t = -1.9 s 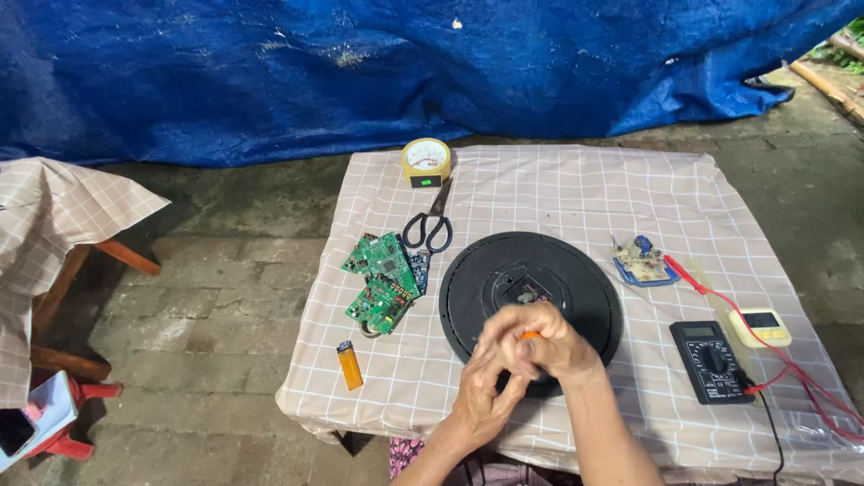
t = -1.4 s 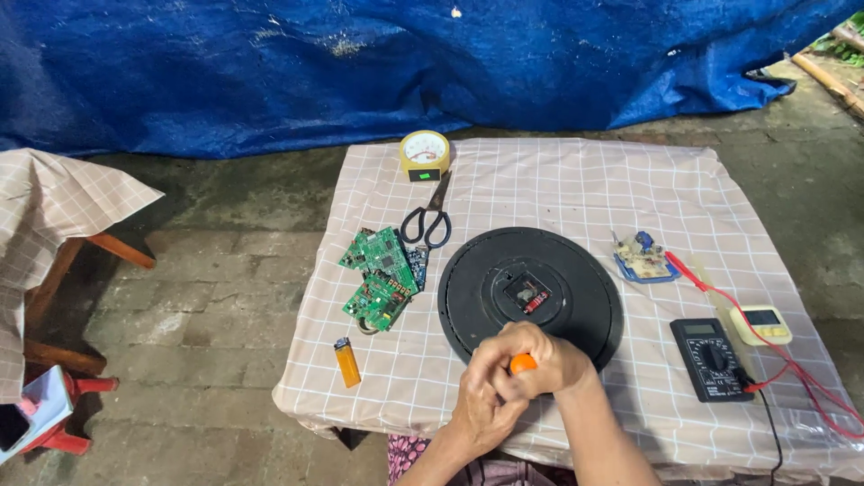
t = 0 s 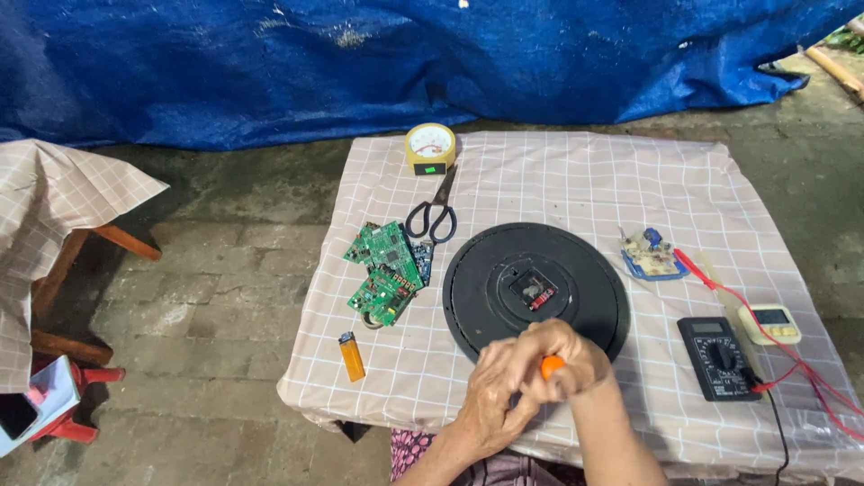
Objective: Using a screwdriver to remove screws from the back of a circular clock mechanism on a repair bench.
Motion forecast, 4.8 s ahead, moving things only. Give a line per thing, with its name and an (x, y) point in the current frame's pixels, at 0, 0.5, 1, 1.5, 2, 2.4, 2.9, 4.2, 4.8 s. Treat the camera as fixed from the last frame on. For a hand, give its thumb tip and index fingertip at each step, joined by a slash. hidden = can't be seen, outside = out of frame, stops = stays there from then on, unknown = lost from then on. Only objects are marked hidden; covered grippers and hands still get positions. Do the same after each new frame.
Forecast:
blue and orange screwdriver: (548, 369) (522, 377) (518, 361) (494, 340) (550, 358) (652, 379) (647, 402) (645, 375) (629, 379)
round black wall clock with blue rim: (536, 301) (536, 301) (536, 301) (536, 301) (536, 301) (536, 301) (540, 298) (537, 273) (541, 271)
left hand: (538, 388)/(537, 369) (539, 375)/(527, 376) (526, 366)/(521, 359) (513, 354)/(496, 350) (462, 335)/(463, 327) (443, 317)/(448, 318) (444, 298)/(446, 310) (483, 299)/(468, 273) (494, 302)/(479, 276)
right hand: (557, 388)/(514, 388) (526, 340)/(505, 328) (491, 366)/(481, 322) (488, 320)/(447, 301) (539, 364)/(542, 343) (653, 323)/(637, 327) (618, 343)/(617, 360) (695, 394)/(700, 364) (687, 400)/(687, 372)

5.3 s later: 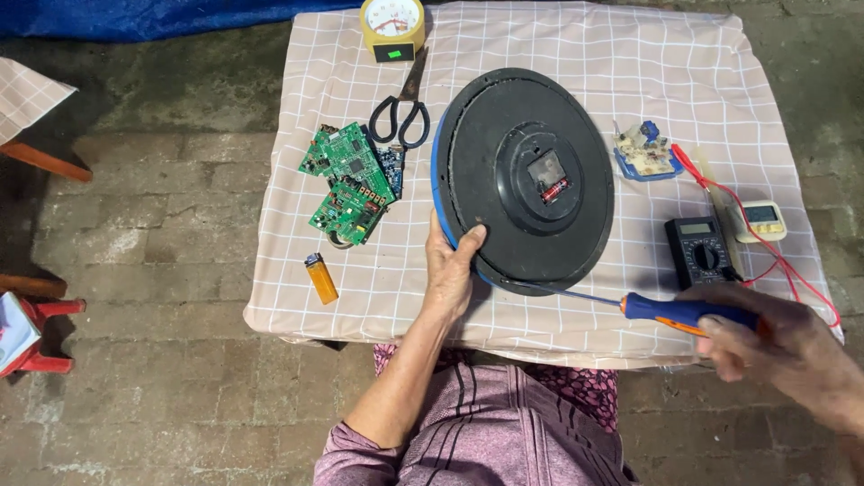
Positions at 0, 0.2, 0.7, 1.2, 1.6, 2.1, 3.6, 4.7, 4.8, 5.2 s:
blue and orange screwdriver: (641, 308) (646, 314) (668, 338) (641, 339) (634, 350) (594, 328) (518, 260) (506, 268) (509, 267) (524, 273)
round black wall clock with blue rim: (524, 181) (524, 179) (524, 175) (530, 175) (522, 178) (512, 185) (506, 207) stops
left hand: (482, 228)/(455, 193) (488, 231)/(458, 195) (503, 241)/(483, 206) (501, 242)/(483, 204) (496, 240)/(479, 209) (479, 238)/(455, 208) (439, 247)/(420, 240) (514, 294)/(512, 235) (518, 287)/(513, 240) (532, 290)/(531, 261)
right hand: (708, 327)/(679, 300) (711, 339)/(679, 310) (702, 353)/(700, 384) (675, 367)/(684, 345) (654, 397)/(656, 335) (603, 362)/(603, 307) (517, 263)/(523, 216) (510, 277)/(495, 237) (514, 280)/(499, 236) (538, 273)/(536, 249)

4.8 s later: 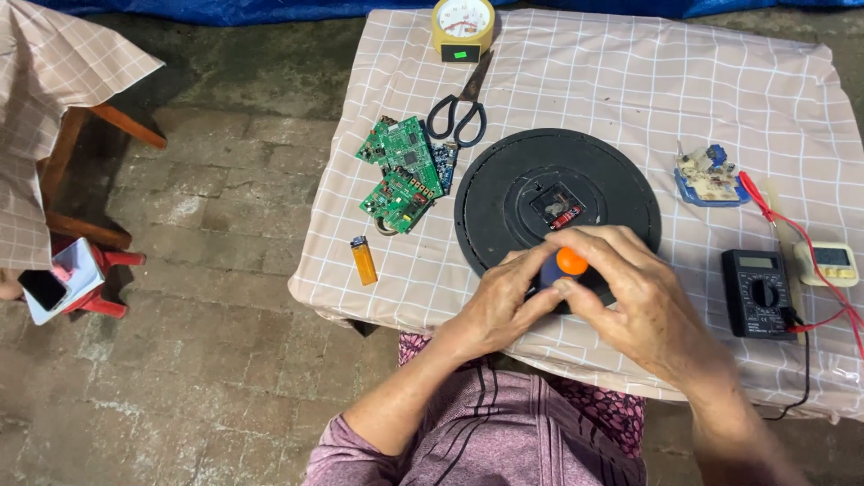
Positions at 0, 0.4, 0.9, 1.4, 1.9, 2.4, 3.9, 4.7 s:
blue and orange screwdriver: (558, 269) (571, 278) (576, 284) (553, 278) (554, 271) stops
left hand: (563, 291)/(564, 245) (577, 296)/(579, 268) (577, 301)/(592, 273) (568, 294)/(577, 269) (552, 290)/(551, 289) (558, 291)/(560, 278) (556, 284)/(553, 264) (567, 290)/(565, 271)
right hand: (562, 281)/(554, 236) (587, 279)/(588, 254) (564, 296)/(569, 259) (573, 282)/(543, 256) (518, 279)/(561, 228) (545, 279)/(578, 266) (555, 277)/(579, 242) (569, 277)/(559, 248)

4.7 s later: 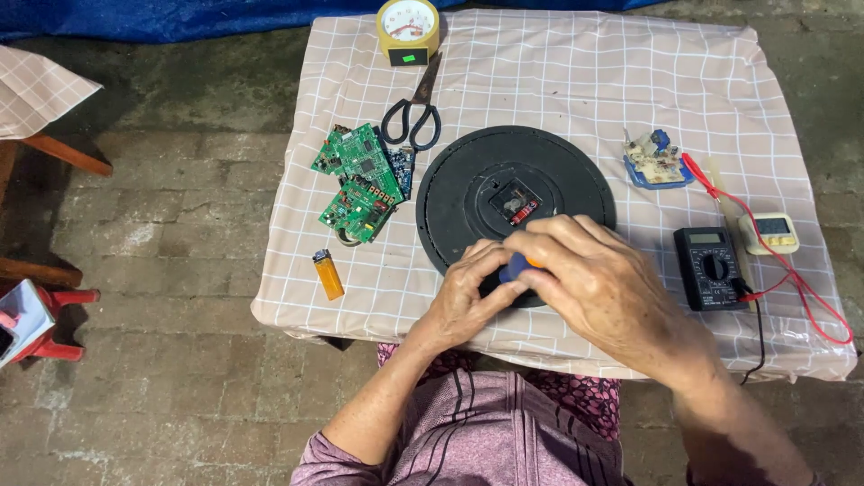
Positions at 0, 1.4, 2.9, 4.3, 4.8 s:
blue and orange screwdriver: (514, 267) (521, 276) (518, 272) (497, 270) (505, 280)
left hand: (525, 284)/(522, 265) (536, 295)/(540, 255) (534, 303)/(535, 250) (511, 279)/(510, 259) (525, 285)/(519, 274)
right hand: (522, 272)/(509, 244) (531, 281)/(531, 262) (525, 276)/(547, 263) (490, 219)/(456, 207) (521, 228)/(495, 213)

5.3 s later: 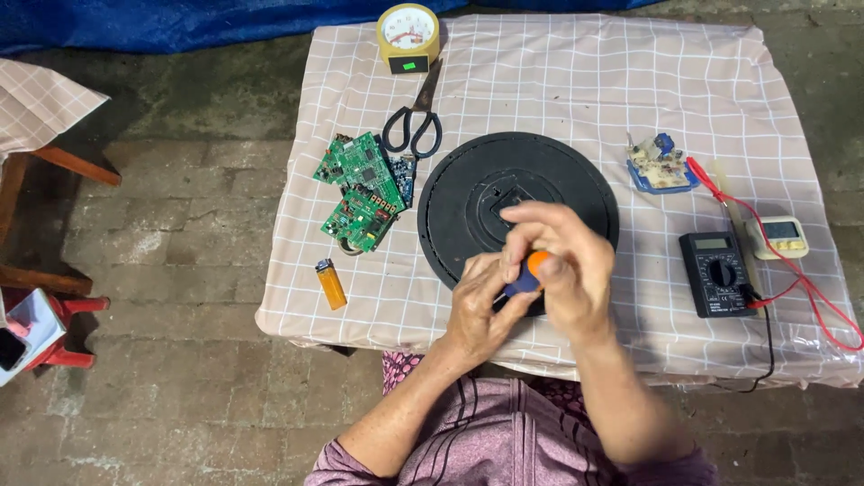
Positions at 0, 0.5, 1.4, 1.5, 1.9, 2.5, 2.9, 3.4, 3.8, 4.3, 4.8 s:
blue and orange screwdriver: (524, 277) (537, 309) (473, 267) (489, 278) (504, 274) (495, 266) (502, 280) (518, 283) (488, 282) (507, 291) hidden
left hand: (535, 293)/(522, 285) (542, 324)/(542, 297) (486, 289)/(471, 249) (499, 293)/(502, 267) (501, 303)/(514, 276) (503, 294)/(495, 264) (506, 301)/(501, 283) (518, 296)/(512, 296) (501, 295)/(502, 267) (509, 345)/(515, 258) (500, 310)/(541, 280)
right hand: (547, 262)/(506, 212) (528, 360)/(469, 349) (434, 283)/(420, 230) (456, 279)/(449, 240) (499, 316)/(460, 322) (494, 294)/(450, 296) (459, 283)/(439, 270) (494, 243)/(480, 220) (480, 285)/(434, 248) (492, 299)/(503, 259) (488, 314)/(493, 278)

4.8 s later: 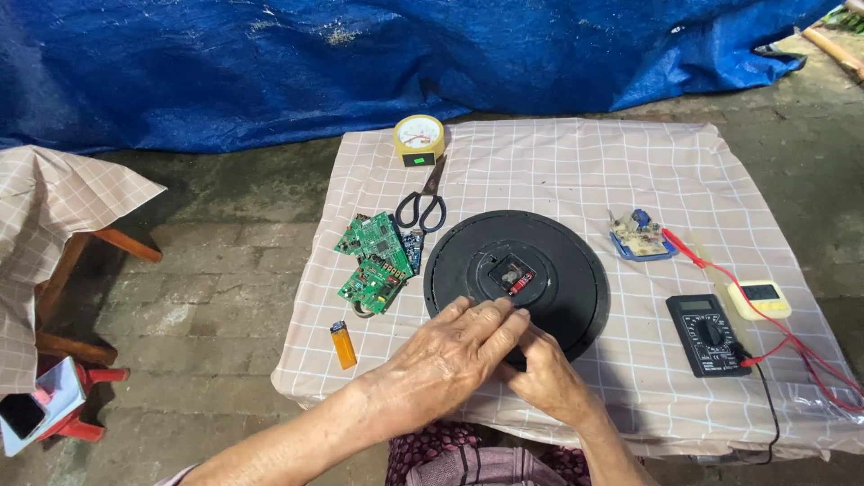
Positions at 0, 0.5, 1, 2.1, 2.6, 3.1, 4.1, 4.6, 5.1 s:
blue and orange screwdriver: hidden hidden hidden hidden hidden hidden (533, 326) (502, 329) (490, 329)
left hand: (490, 347)/(522, 318) (510, 342)/(486, 329) (511, 343)/(477, 314) (514, 342)/(505, 314) (494, 339)/(495, 312) (485, 337)/(479, 330) (536, 350)/(531, 333) (518, 349)/(514, 332) (505, 345)/(506, 325)
right hand: (487, 362)/(489, 328) (482, 350)/(482, 324) (482, 344)/(485, 310) (485, 355)/(491, 297) (488, 346)/(493, 312) (488, 352)/(486, 319) (514, 323)/(544, 317) (476, 329)/(498, 316) (480, 339)/(503, 319)

